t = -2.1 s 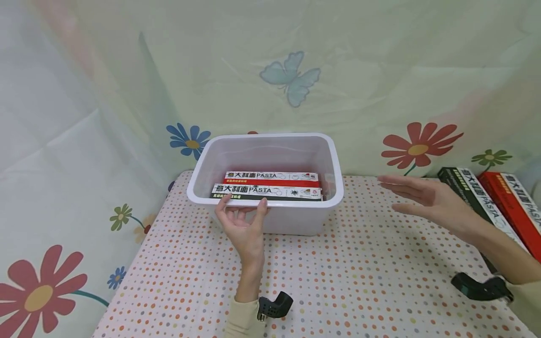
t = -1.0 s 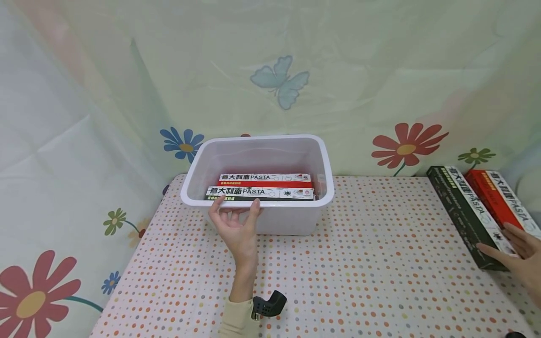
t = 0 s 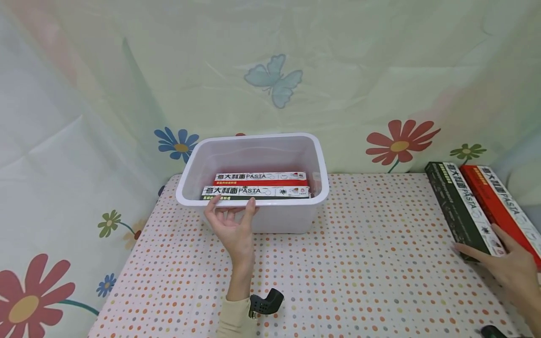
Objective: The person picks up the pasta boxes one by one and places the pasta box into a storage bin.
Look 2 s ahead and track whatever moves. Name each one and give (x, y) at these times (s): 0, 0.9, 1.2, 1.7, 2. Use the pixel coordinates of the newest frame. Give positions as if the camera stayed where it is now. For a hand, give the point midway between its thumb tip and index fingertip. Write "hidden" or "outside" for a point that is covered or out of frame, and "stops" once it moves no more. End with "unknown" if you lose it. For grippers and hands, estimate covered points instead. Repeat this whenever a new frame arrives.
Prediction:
dark green and white pasta box: (464, 210) (434, 210) (400, 186) (325, 157) (286, 159)
right hand: (496, 238) (476, 232) (442, 205) (369, 166) (330, 161)

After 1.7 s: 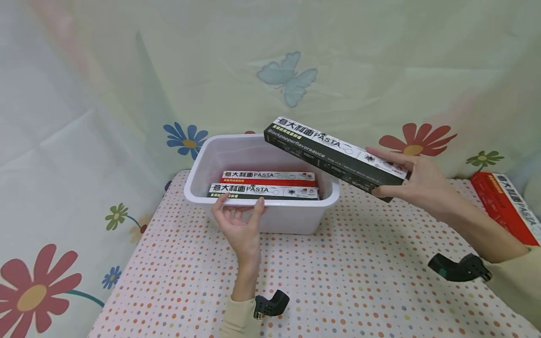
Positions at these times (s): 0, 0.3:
dark green and white pasta box: (336, 158) (296, 158)
right hand: (380, 169) (340, 162)

